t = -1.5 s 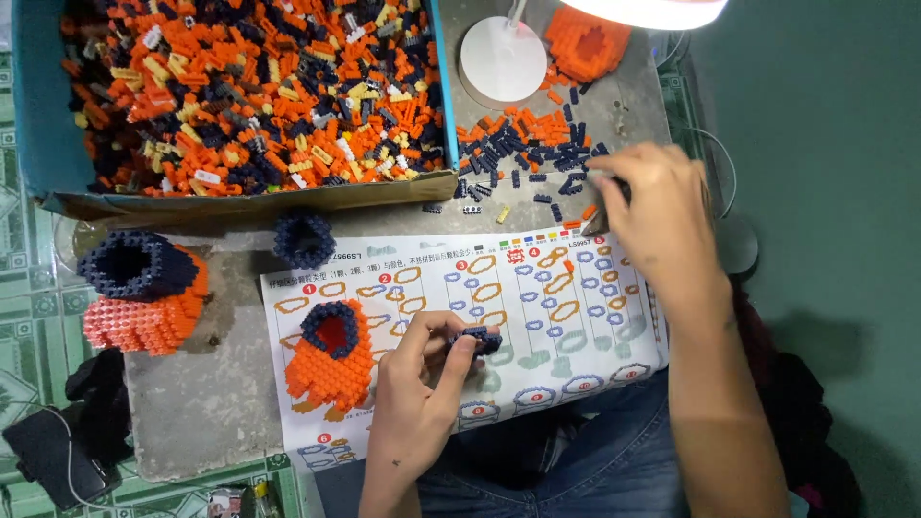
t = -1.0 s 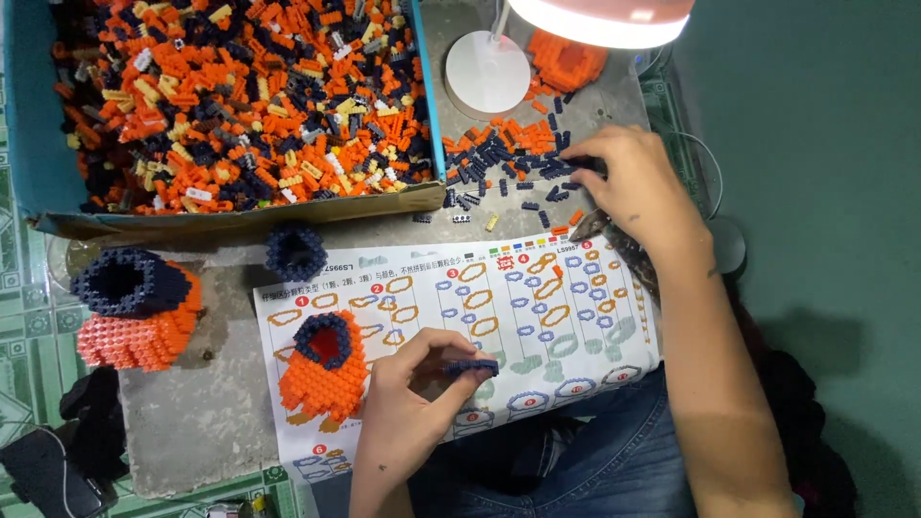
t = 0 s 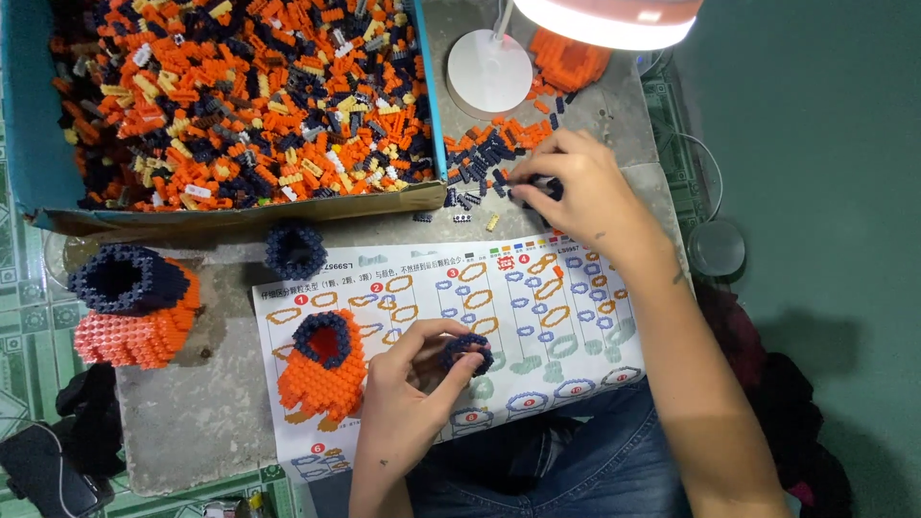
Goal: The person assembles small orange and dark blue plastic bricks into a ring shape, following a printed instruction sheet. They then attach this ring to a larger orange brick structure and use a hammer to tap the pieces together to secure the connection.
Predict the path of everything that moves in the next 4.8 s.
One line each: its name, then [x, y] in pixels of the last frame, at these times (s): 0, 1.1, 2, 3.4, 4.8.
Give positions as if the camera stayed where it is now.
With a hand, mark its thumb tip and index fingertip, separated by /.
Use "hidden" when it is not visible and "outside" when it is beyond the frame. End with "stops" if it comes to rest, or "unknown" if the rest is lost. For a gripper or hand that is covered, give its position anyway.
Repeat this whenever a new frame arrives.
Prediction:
worn metal hammer: [636, 264] [636, 264] [636, 264] [636, 264] [551, 398]
small dark blue brick: [512, 187] [485, 350] [484, 348] hidden hidden
left hand: [479, 368]/[468, 334] [479, 369]/[466, 335] [479, 372]/[468, 332] [482, 359]/[475, 314] [470, 375]/[443, 324]
right hand: [518, 192]/[515, 180] [494, 359]/[493, 338] [495, 363]/[493, 340] [493, 365]/[496, 330] [566, 427]/[547, 379]

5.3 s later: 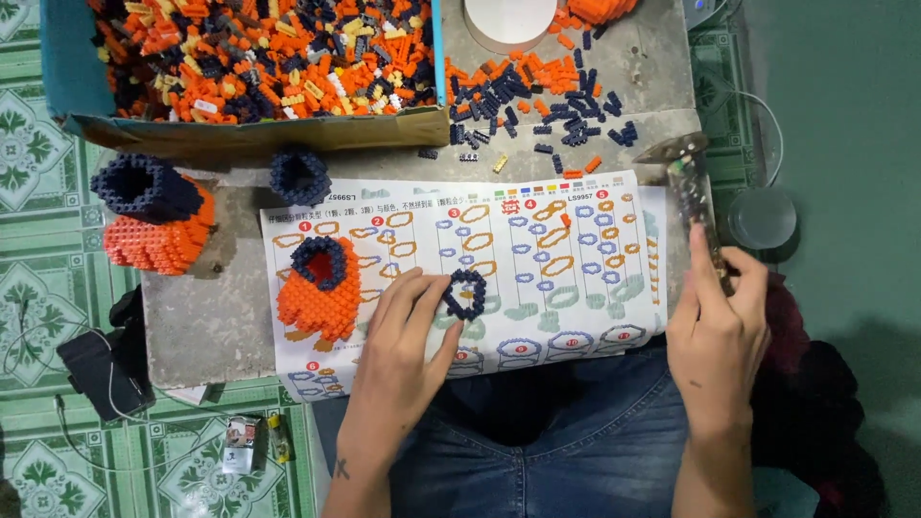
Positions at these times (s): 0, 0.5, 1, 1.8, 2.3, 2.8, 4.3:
dark blue brick ring: [463, 294] [464, 297] [467, 294] [490, 327] [480, 346] [486, 340] [511, 269]
orange brick structure with dark blue rim: [318, 292] [323, 290] [362, 299] [384, 287] [384, 287] [384, 287] [399, 303]
worn metal hammer: [696, 216] [664, 203] [664, 214] stops
left hand: [456, 328]/[447, 278] [358, 323]/[283, 268] [383, 326]/[330, 275] [473, 360]/[462, 323] [469, 377]/[461, 335] [417, 343]/[411, 326] [422, 323]/[401, 253]
right hand: [690, 282]/[694, 231] [670, 273]/[661, 220] [470, 327]/[478, 269] [506, 340]/[506, 307] [493, 384]/[485, 318] [493, 372]/[493, 316] [508, 309]/[523, 246]

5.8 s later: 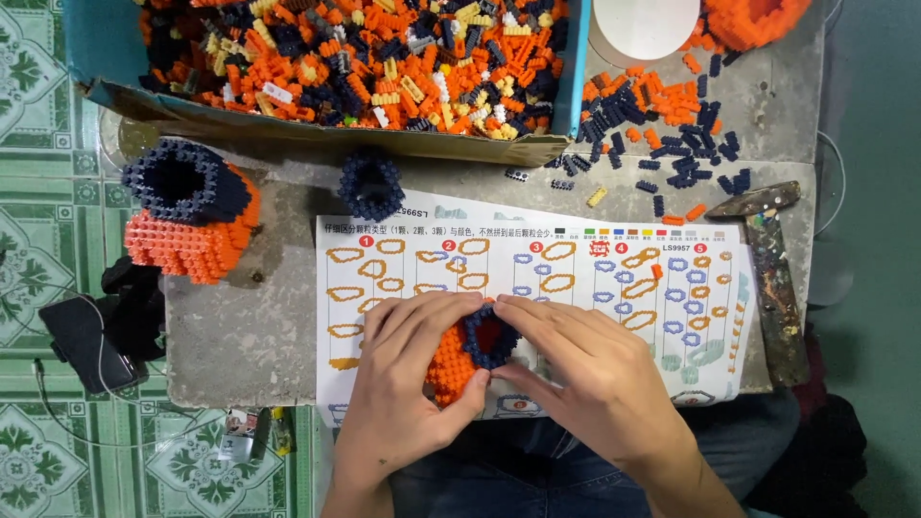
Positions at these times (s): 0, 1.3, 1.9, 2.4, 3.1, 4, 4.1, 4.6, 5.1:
dark blue brick ring: [489, 335] [539, 435] outside outside outside outside outside outside outside
orange brick structure with dark blue rim: [460, 357] [495, 427] outside outside outside outside outside outside outside
left hand: [481, 381]/[479, 301] [539, 456]/[535, 413] outside outside outside outside outside outside outside
right hand: [501, 382]/[501, 308] [542, 445]/[556, 431] outside outside outside outside outside outside outside

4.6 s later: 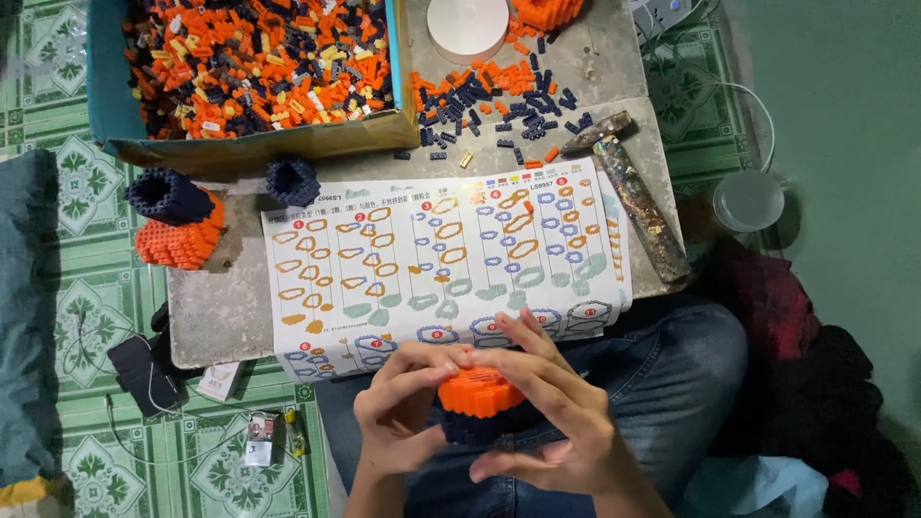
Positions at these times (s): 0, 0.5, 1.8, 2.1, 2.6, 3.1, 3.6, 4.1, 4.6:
dark blue brick ring: [475, 426] [457, 467] [467, 420] [458, 429] [460, 453] [445, 458] [440, 455] [435, 453] [431, 450]
orange brick structure with dark blue rim: [479, 393] [478, 417] [467, 393] [471, 380] [473, 393] [473, 404] [456, 422] [453, 424] [455, 409]
left hand: [463, 428]/[447, 375] [463, 469]/[455, 429] [486, 444]/[476, 374] [479, 448]/[465, 391] [470, 456]/[465, 422] [472, 466]/[464, 425] [461, 455]/[456, 441] [446, 452]/[447, 448] [475, 432]/[450, 411]
right hand: [470, 473]/[496, 369] [481, 471]/[489, 420] [489, 406]/[478, 376] [478, 419]/[479, 393] [478, 475]/[493, 403] [485, 449]/[499, 423] [466, 465]/[479, 437] [460, 469]/[469, 445] [469, 452]/[481, 415]

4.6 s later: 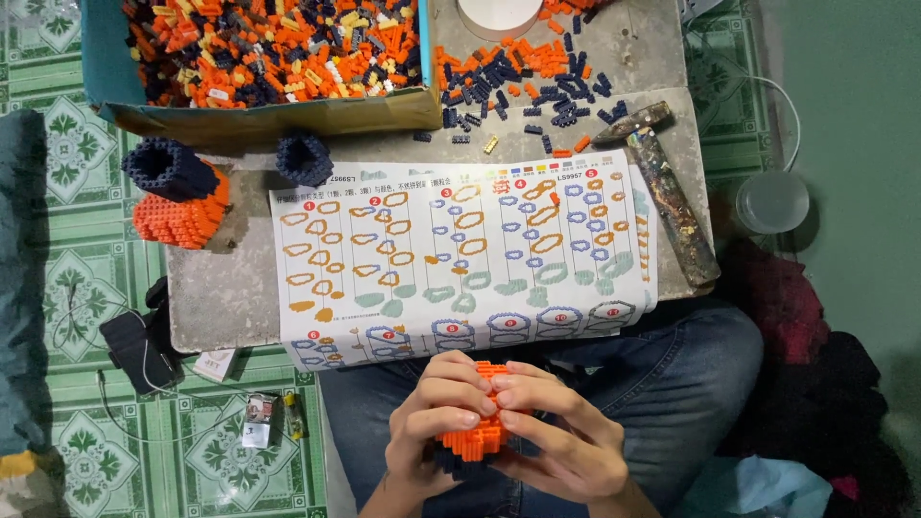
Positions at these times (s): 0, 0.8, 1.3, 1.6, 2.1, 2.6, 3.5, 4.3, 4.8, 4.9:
dark blue brick ring: [449, 458] [470, 458] [474, 412] [444, 308] [430, 237] [430, 225] stops
orange brick structure with dark blue rim: [475, 414] [476, 417] [491, 385] [458, 316] [441, 268] [432, 259] stops
worn metal hammer: [668, 193] [668, 193] [668, 193] [668, 193] [667, 178] [508, 263] [469, 261] [459, 253] stops
left hand: [497, 441]/[473, 420] [477, 496]/[468, 413] [474, 442]/[456, 360] [445, 315]/[439, 281] [451, 260]/[413, 207] [450, 258]/[408, 212] [450, 266]/[406, 212] stops
right hand: [486, 458]/[502, 421] [483, 454]/[505, 408] [482, 428]/[502, 357] [632, 291]/[665, 238] [679, 228]/[689, 160] [553, 314]/[535, 271] [518, 308]/[482, 256] [505, 302]/[470, 247] [508, 300]/[483, 249] [506, 305]/[473, 251]

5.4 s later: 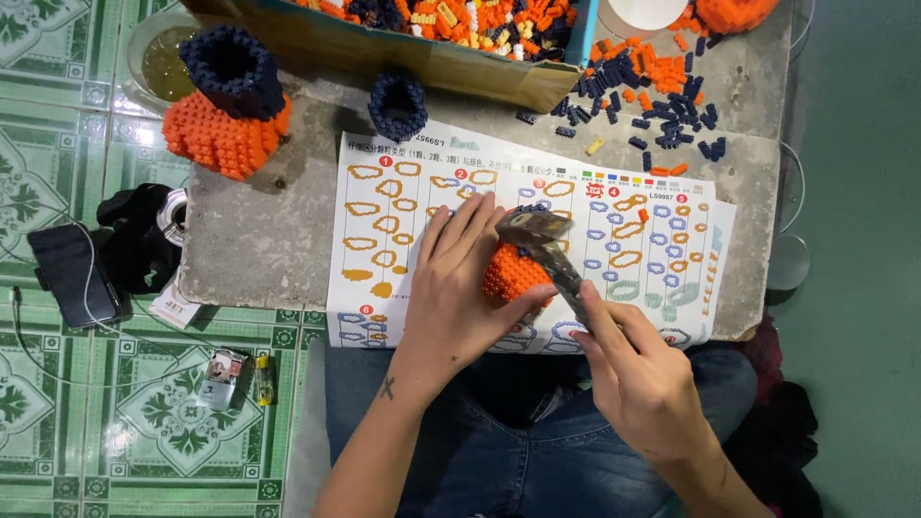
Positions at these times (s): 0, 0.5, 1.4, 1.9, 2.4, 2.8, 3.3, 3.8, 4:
dark blue brick ring: [525, 226] [528, 223] [530, 226] [528, 226] [529, 229] [528, 228] [529, 231] [545, 237] [558, 267]
orange brick structure with dark blue rim: [518, 269] [516, 270] [520, 269] [520, 269] [519, 270] [517, 270] [519, 273] [531, 283] [530, 310]
worn metal hammer: [573, 288] [572, 289] [584, 299] [582, 294] [603, 301] [601, 300] [613, 296] [726, 286] [721, 288]
left hand: [556, 296]/[512, 221] [548, 293]/[508, 217] [554, 291]/[503, 211] [554, 289]/[505, 208] [557, 288]/[505, 209] [555, 289]/[503, 207] [550, 289]/[503, 205] [531, 354]/[526, 239] [443, 304]/[512, 276]
right hand: [581, 337]/[583, 283] [586, 343]/[587, 291] [597, 357]/[600, 306] [604, 361]/[600, 301] [620, 366]/[623, 313] [619, 365]/[619, 309] [621, 354]/[628, 303] [711, 338]/[737, 292] [706, 333]/[725, 290]

